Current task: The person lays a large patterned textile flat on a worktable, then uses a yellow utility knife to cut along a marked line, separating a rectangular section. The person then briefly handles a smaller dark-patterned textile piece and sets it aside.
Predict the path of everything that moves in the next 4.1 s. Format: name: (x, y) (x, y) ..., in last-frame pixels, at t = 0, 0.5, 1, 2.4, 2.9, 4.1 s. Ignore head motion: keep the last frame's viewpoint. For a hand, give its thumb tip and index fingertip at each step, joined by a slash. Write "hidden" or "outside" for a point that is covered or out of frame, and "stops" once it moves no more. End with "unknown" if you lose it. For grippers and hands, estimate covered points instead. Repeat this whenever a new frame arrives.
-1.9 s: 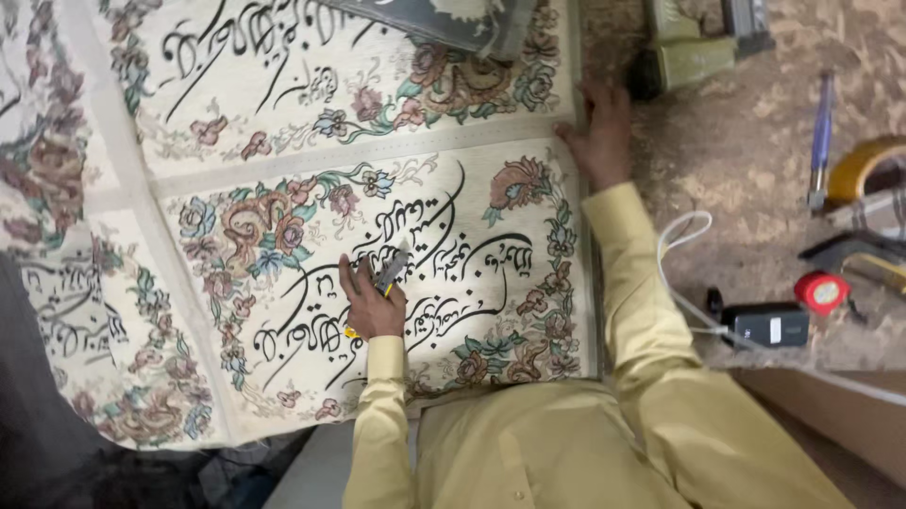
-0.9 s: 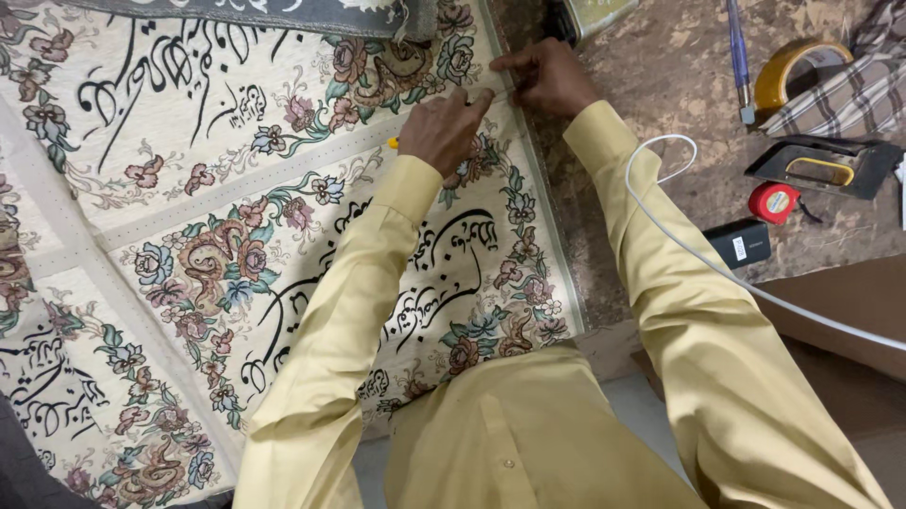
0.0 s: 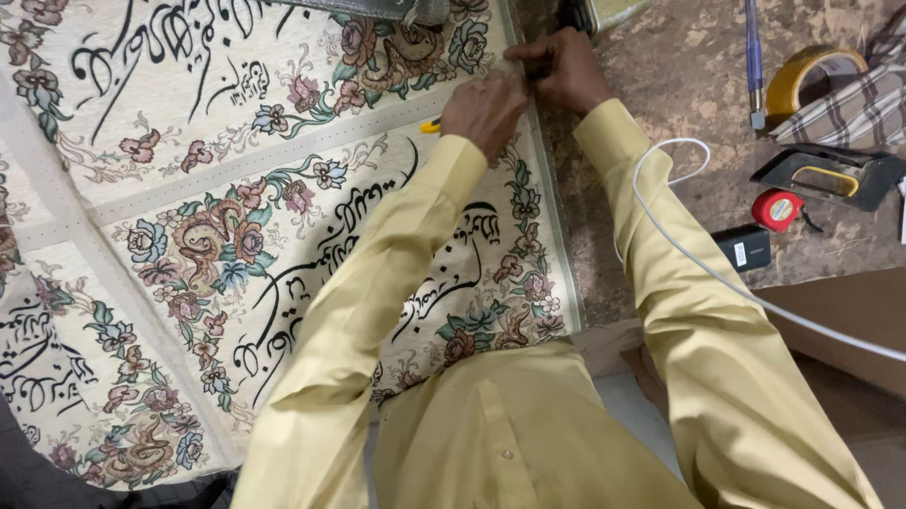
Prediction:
yellow utility knife: (467, 110) (455, 110) (451, 105) (392, 160) (434, 121) (456, 107)
left hand: (495, 98)/(494, 84) (491, 103)/(493, 87) (483, 93)/(487, 76) (400, 163)/(405, 132) (486, 145)/(472, 85) (481, 115)/(477, 92)
right hand: (522, 81)/(507, 51) (521, 83)/(510, 51) (534, 84)/(510, 50) (488, 97)/(475, 69) (502, 95)/(475, 67) (506, 86)/(479, 61)

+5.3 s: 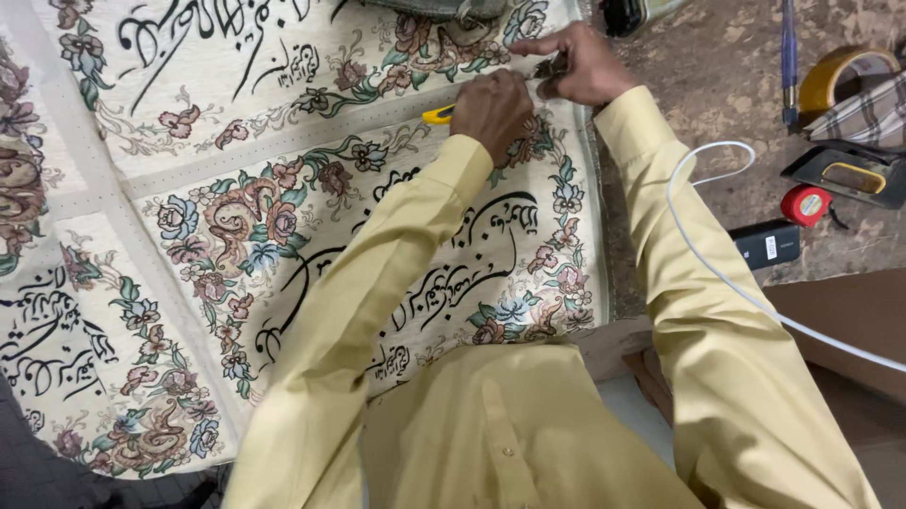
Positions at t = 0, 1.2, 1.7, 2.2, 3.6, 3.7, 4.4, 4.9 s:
yellow utility knife: (478, 99) (393, 134) (431, 110) (344, 151) (406, 120) (402, 119) (335, 142) (301, 206)
left hand: (497, 104)/(494, 83) (409, 132)/(429, 109) (455, 99)/(446, 90) (362, 145)/(377, 116) (444, 117)/(430, 127) (437, 111)/(424, 119) (370, 146)/(362, 124) (320, 195)/(316, 166)
right hand: (537, 92)/(511, 50) (470, 107)/(457, 60) (475, 101)/(451, 58) (481, 100)/(467, 38) (448, 106)/(425, 72) (447, 110)/(425, 72) (454, 104)/(432, 69) (397, 138)/(371, 84)

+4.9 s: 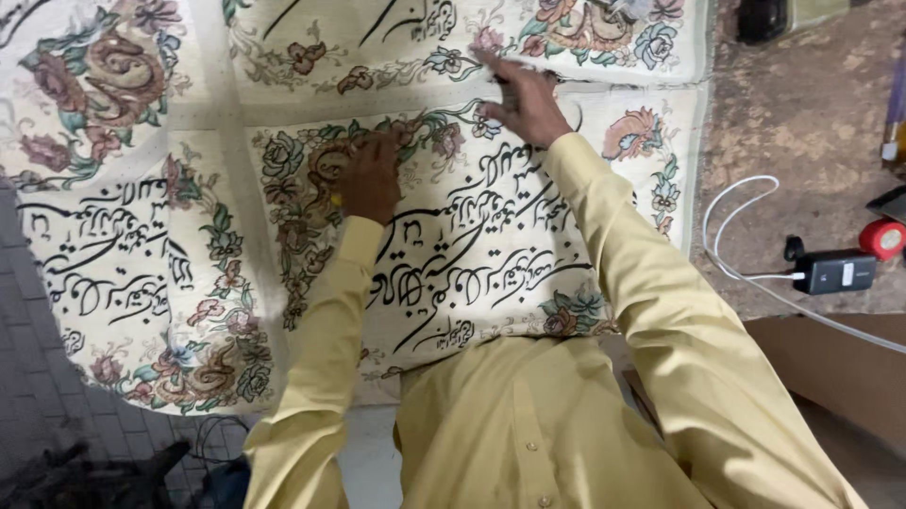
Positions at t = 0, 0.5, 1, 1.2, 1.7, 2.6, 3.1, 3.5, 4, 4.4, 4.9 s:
yellow utility knife: (368, 167) (379, 158) (397, 123) (404, 123) (420, 113) (395, 110) (322, 141) (305, 132) (331, 131) (371, 113) (401, 114)
large cream floral calligraphy textile: (351, 150) (349, 148) (350, 138) (354, 136) (347, 144) (351, 141) (368, 144) (363, 146) (374, 141) stops
left hand: (387, 160)/(392, 129) (390, 160)/(399, 124) (408, 141)/(418, 109) (420, 116)/(435, 97) (434, 103)/(460, 87) (434, 95)/(422, 91) (343, 143)/(350, 112) (307, 140)/(312, 112) (343, 132)/(367, 111) (399, 109)/(413, 84) (429, 108)/(425, 108)
right hand: (481, 114)/(475, 53) (481, 87)/(474, 48) (496, 97)/(485, 34) (534, 107)/(531, 22) (482, 101)/(475, 48) (495, 98)/(483, 39) (440, 129)/(432, 67) (431, 106)/(435, 64) (433, 105)/(413, 64) (444, 106)/(414, 61) (438, 90)/(419, 59)

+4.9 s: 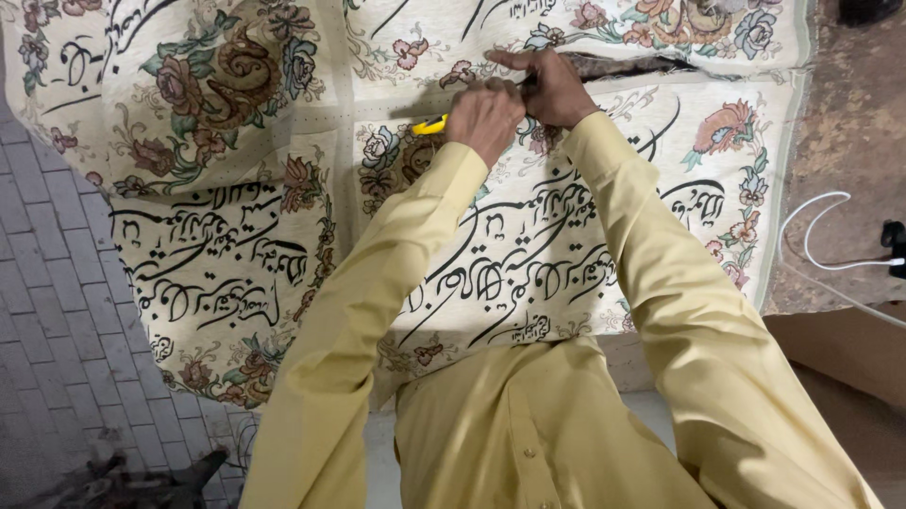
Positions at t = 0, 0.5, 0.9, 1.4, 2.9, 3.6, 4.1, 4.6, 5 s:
yellow utility knife: (464, 113) (424, 123) (399, 126) (306, 147) (373, 125) (361, 130) (401, 111) (429, 96) (407, 105)
large cream floral calligraphy textile: (442, 144) (446, 146) (447, 143) (435, 136) (443, 140) (450, 128) (454, 127) (455, 127) (450, 134)
left hand: (494, 106)/(488, 106) (461, 120)/(456, 127) (425, 121)/(424, 111) (307, 149)/(294, 128) (386, 140)/(390, 110) (382, 142)/(379, 104) (415, 114)/(446, 92) (469, 94)/(459, 100) (444, 100)/(439, 106)
right hand: (507, 87)/(490, 57) (520, 103)/(495, 50) (515, 106)/(495, 48) (464, 114)/(473, 52) (480, 123)/(473, 79) (479, 100)/(464, 75) (485, 105)/(461, 59) (486, 98)/(462, 48) (490, 102)/(461, 43)

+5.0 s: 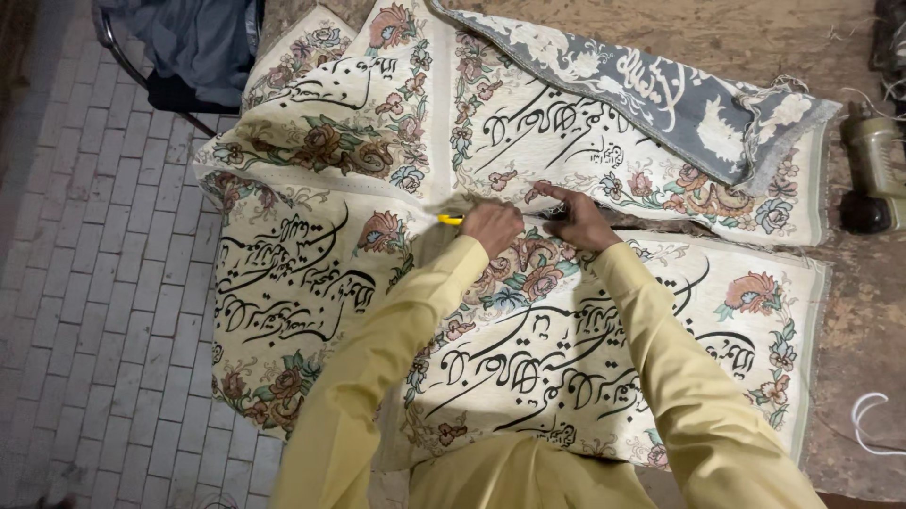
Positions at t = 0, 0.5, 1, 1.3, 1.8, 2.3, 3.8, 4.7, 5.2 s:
yellow utility knife: (477, 219) (465, 220) (422, 215) (389, 230) (388, 244) (418, 227) (407, 208) (413, 209) (366, 260)
left hand: (508, 222)/(503, 226) (496, 221)/(488, 225) (451, 218)/(459, 209) (400, 227)/(413, 206) (389, 255)/(398, 234) (438, 229)/(460, 215) (442, 213)/(441, 211) (435, 211)/(430, 208) (384, 251)/(391, 240)
right hand: (548, 230)/(533, 184) (542, 229)/(530, 179) (550, 228)/(538, 174) (498, 260)/(496, 197) (472, 219)/(464, 194) (486, 227)/(470, 184) (485, 223)/(473, 178) (490, 222)/(472, 178) (495, 238)/(477, 190)

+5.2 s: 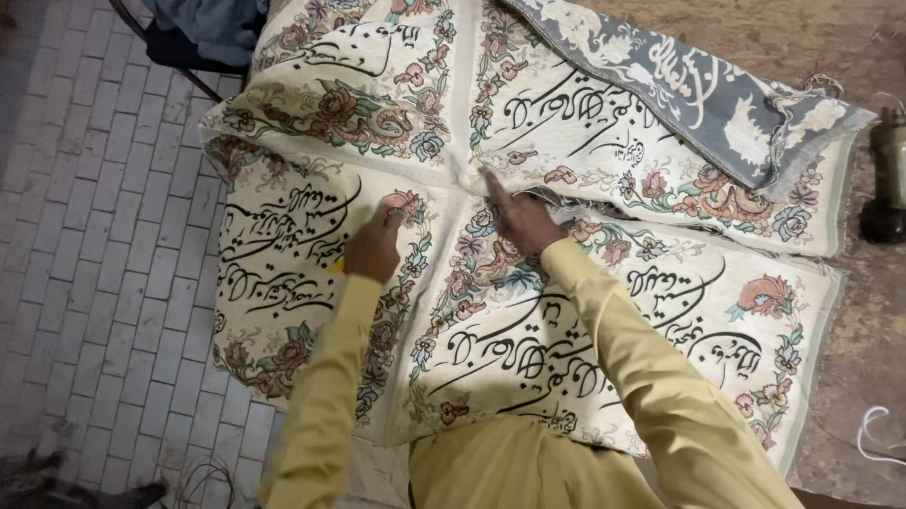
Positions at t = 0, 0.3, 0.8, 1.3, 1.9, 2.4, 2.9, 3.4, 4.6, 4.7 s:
yellow utility knife: (371, 236) (387, 303) (356, 340) (393, 455) (383, 461) (378, 358) (417, 293) (450, 216) (459, 206) (460, 206)
left hand: (390, 228)/(398, 217) (408, 307)/(397, 286) (369, 333)/(353, 317) (386, 420)/(369, 424) (392, 433)/(362, 432) (390, 360)/(368, 337) (426, 305)/(413, 274) (448, 231)/(451, 199) (461, 210)/(462, 192) (464, 204)/(463, 194)
right hand: (503, 222)/(488, 172) (456, 187)/(477, 151) (492, 191)/(480, 153) (478, 200)/(469, 178) (484, 201)/(462, 177) (466, 198)/(445, 178) (474, 197)/(455, 177) (477, 203)/(451, 178) (477, 197)/(449, 176) (469, 199)/(449, 173)

